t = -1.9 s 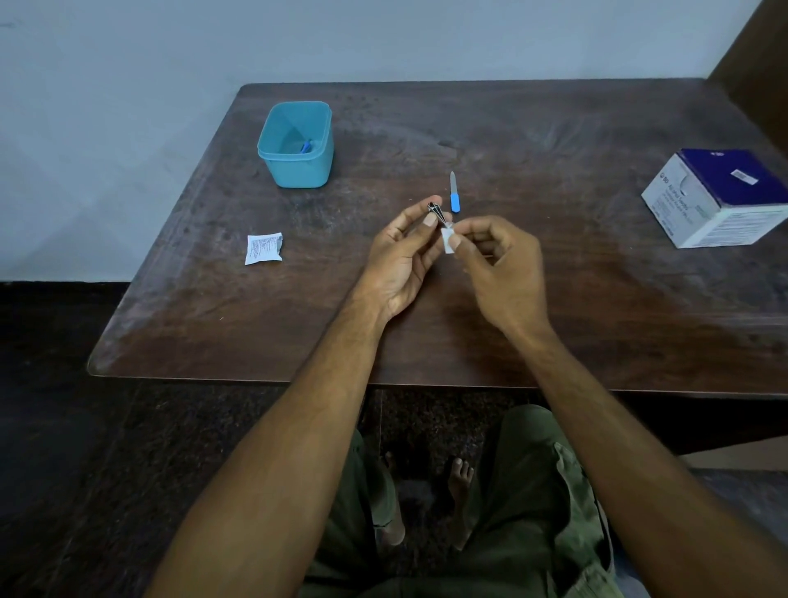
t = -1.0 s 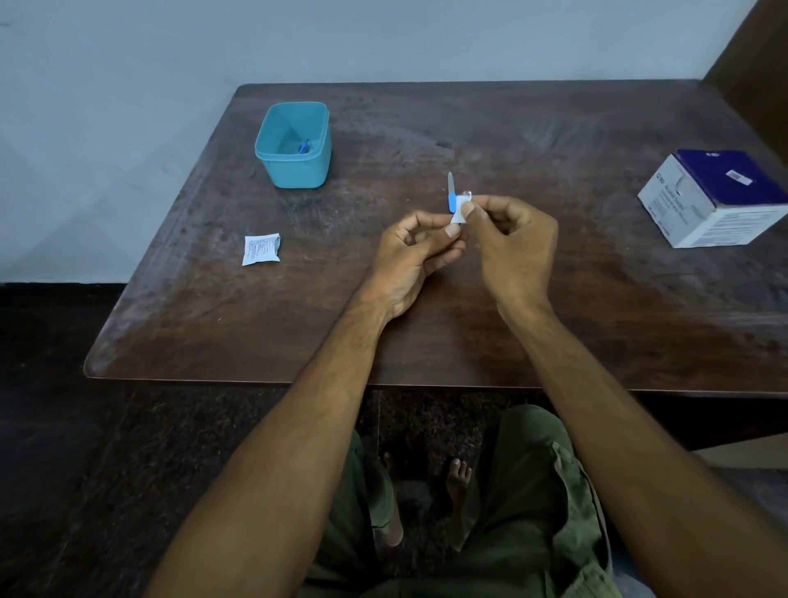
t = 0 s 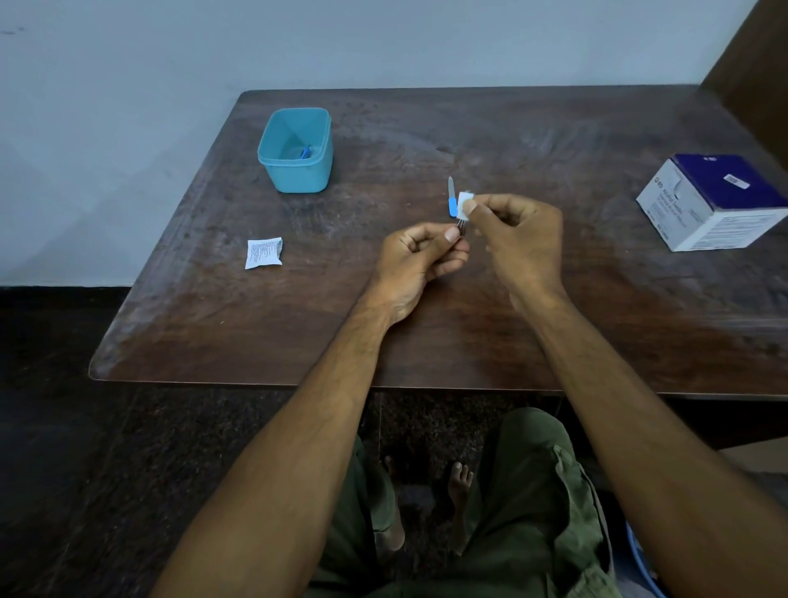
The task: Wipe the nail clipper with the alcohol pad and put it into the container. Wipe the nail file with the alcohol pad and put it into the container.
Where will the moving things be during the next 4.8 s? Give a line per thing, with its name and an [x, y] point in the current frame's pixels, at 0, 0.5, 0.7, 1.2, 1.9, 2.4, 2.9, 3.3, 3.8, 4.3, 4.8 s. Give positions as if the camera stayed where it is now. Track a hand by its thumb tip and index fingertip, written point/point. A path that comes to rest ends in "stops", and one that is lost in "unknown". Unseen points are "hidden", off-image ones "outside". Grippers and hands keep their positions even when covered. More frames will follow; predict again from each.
small metal nail clipper: [462, 224] [463, 230] [464, 236] [445, 211] [438, 213] [422, 233] [324, 195] [289, 129] [305, 145] [318, 158] hidden
white alcohol pad: [464, 205] [460, 211] [463, 221] [473, 222] [451, 229] [456, 226] [388, 206] [358, 176] [357, 175] [360, 174] [405, 174]
left hand: [453, 235]/[461, 234] [456, 239]/[464, 242] [456, 242]/[470, 241] [444, 229]/[456, 222] [443, 227]/[452, 210] [417, 236]/[419, 226] [330, 203]/[327, 193] [281, 125]/[280, 123] [286, 134]/[285, 136] [310, 142]/[290, 136] [363, 137]/[360, 142]
right hand: [468, 200]/[466, 199] [464, 207]/[460, 211] [466, 219]/[464, 219] [478, 216]/[476, 221] [453, 223]/[449, 222] [459, 221]/[457, 224] [396, 205]/[390, 209] [367, 172]/[362, 174] [362, 172]/[359, 173] [365, 167]/[361, 170] [412, 175]/[406, 178]

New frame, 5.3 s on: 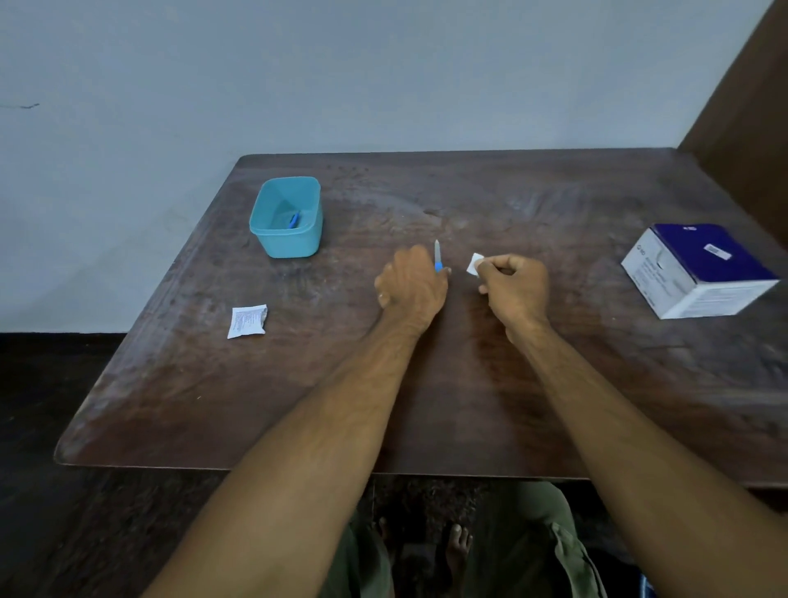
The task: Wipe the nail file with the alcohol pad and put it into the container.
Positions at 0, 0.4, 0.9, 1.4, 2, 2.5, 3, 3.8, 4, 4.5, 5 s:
nail file with blue handle: [437, 259] [448, 265] [444, 274] [434, 273] [431, 284] [429, 276] [432, 273] [434, 278] [432, 272] [427, 275] [424, 273]
white alcohol pad: [475, 264] [476, 268] [429, 290] [416, 295] [438, 262] [467, 229] [434, 261] [438, 252] [448, 232] [429, 259] [418, 280]
left hand: [446, 266]/[425, 267] [432, 268]/[430, 270] [430, 300]/[434, 289] [422, 302]/[409, 281] [420, 304]/[409, 281] [417, 301]/[418, 284] [426, 298]/[427, 287] [427, 299]/[430, 289] [421, 296]/[425, 286] [428, 298]/[427, 288] [423, 294]/[431, 291]
right hand: [483, 265]/[476, 266] [483, 271]/[478, 272] [432, 286]/[430, 292] [427, 293]/[422, 297] [439, 255]/[452, 257] [475, 228]/[470, 233] [442, 259]/[437, 262] [447, 246]/[448, 256] [455, 230]/[452, 236] [431, 258]/[431, 262] [428, 276]/[428, 278]

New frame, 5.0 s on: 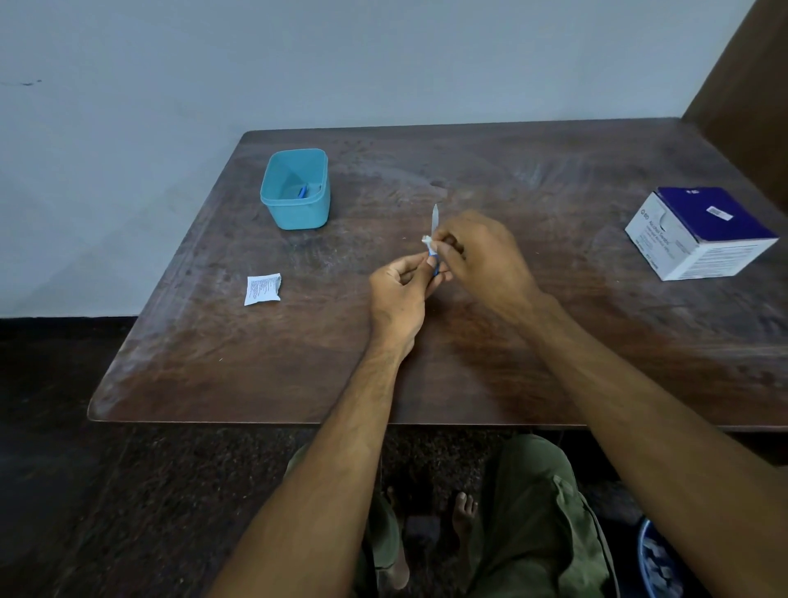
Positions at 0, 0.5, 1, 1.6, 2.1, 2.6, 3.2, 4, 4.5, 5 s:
nail file with blue handle: [435, 237] [438, 244] [439, 243] [439, 243] [440, 242] [441, 243] [439, 241] [449, 243] [449, 253] [439, 239]
white alcohol pad: [428, 244] [433, 227] [435, 215] [434, 257] [435, 255] [438, 249] [438, 227] [433, 250] [443, 226] [450, 236]
right hand: [439, 240]/[438, 242] [438, 218]/[445, 222] [443, 208]/[447, 212] [447, 254]/[442, 256] [446, 250]/[442, 252] [447, 244]/[447, 247] [453, 228]/[448, 229] [444, 249]/[450, 248] [459, 227]/[459, 216] [455, 235]/[450, 237]

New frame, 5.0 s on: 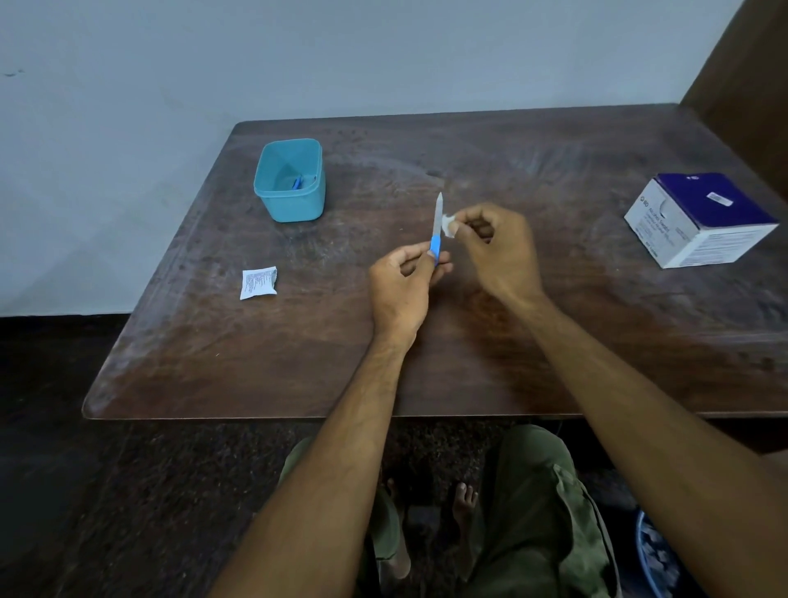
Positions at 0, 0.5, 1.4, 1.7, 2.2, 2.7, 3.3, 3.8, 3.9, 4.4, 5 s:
nail file with blue handle: [437, 229] [437, 229] [436, 228] [429, 226] [435, 231] [453, 231] [448, 222] [461, 211] [459, 215] [449, 232] [413, 238]
white alcohol pad: [448, 226] [433, 255] [436, 255] [437, 245] [441, 250] [447, 257] [441, 245] [433, 253] [433, 250] [476, 204] [447, 236]
left hand: [430, 253]/[437, 245] [431, 254]/[438, 241] [436, 253]/[438, 243] [432, 256]/[438, 243] [434, 258]/[441, 247] [443, 262]/[454, 252] [448, 259]/[445, 255] [443, 259]/[442, 264] [443, 259]/[442, 265] [439, 262]/[447, 262] [415, 263]/[415, 258]
right hand: [454, 225]/[448, 227] [441, 253]/[437, 251] [443, 250]/[444, 251] [441, 240]/[441, 249] [442, 250]/[441, 255] [449, 255]/[446, 257] [448, 240]/[446, 242] [440, 252]/[444, 249] [440, 248]/[447, 245] [474, 202]/[474, 210] [449, 236]/[446, 239]

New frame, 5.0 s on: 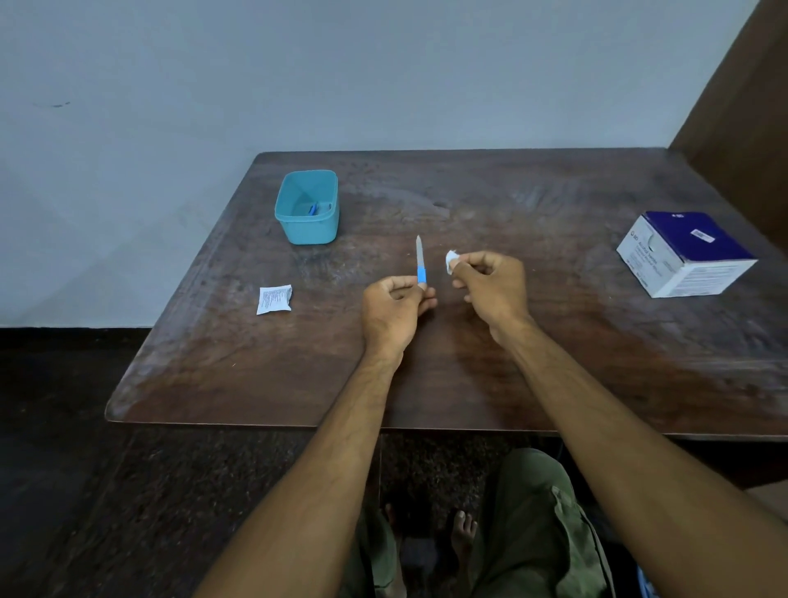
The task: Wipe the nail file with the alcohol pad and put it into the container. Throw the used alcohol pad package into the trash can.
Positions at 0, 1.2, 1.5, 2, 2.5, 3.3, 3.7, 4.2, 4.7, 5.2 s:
white alcohol pad: [452, 261] [363, 192] [368, 206] [360, 211] [362, 223] [296, 291] [294, 297] [285, 285] [274, 294] [293, 290]
white printed alcohol pad wrapper: [275, 298] [275, 298] [275, 298] [275, 298] [275, 298] [275, 298] [275, 298] [273, 299] [280, 306] [292, 297]
left hand: [421, 285]/[421, 281] [305, 195]/[297, 207] [313, 201]/[296, 201] [318, 204]/[296, 203] [309, 187]/[304, 203] [289, 290]/[297, 292] [284, 294]/[288, 296] [248, 287]/[246, 286] [265, 290]/[268, 288] [268, 281]/[274, 279]
right hand: [453, 261]/[451, 264] [363, 190]/[364, 194] [372, 206]/[371, 207] [363, 213]/[362, 212] [364, 222]/[364, 224] [300, 285]/[293, 293] [293, 289]/[290, 291] [288, 279]/[288, 278] [280, 289]/[278, 292] [286, 290]/[298, 281]

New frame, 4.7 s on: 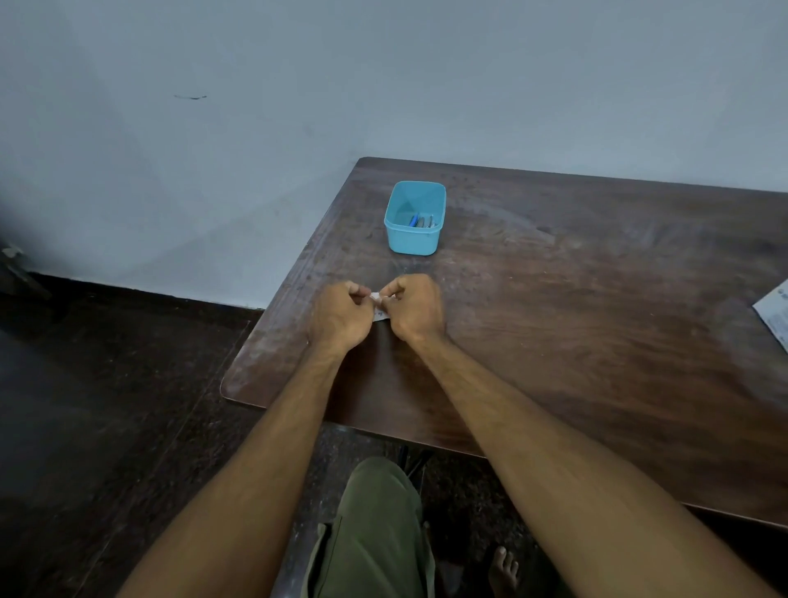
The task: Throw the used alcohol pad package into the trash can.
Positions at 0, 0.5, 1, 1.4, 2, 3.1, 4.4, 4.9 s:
white alcohol pad: [376, 298] [397, 299] [492, 307] [528, 312] hidden hidden hidden hidden
white printed alcohol pad wrapper: [379, 312] [394, 305] [489, 310] [524, 313] [536, 323] [565, 334] outside outside
left hand: [368, 293]/[370, 292] [375, 286]/[381, 285] [480, 309]/[483, 300] [511, 313]/[522, 307] [531, 328]/[530, 314] [544, 335]/[565, 318] outside outside
right hand: [383, 296]/[381, 297] [392, 298]/[403, 290] [497, 311]/[494, 300] [536, 316]/[536, 303] [566, 326]/[551, 315] [564, 348]/[557, 352] outside outside

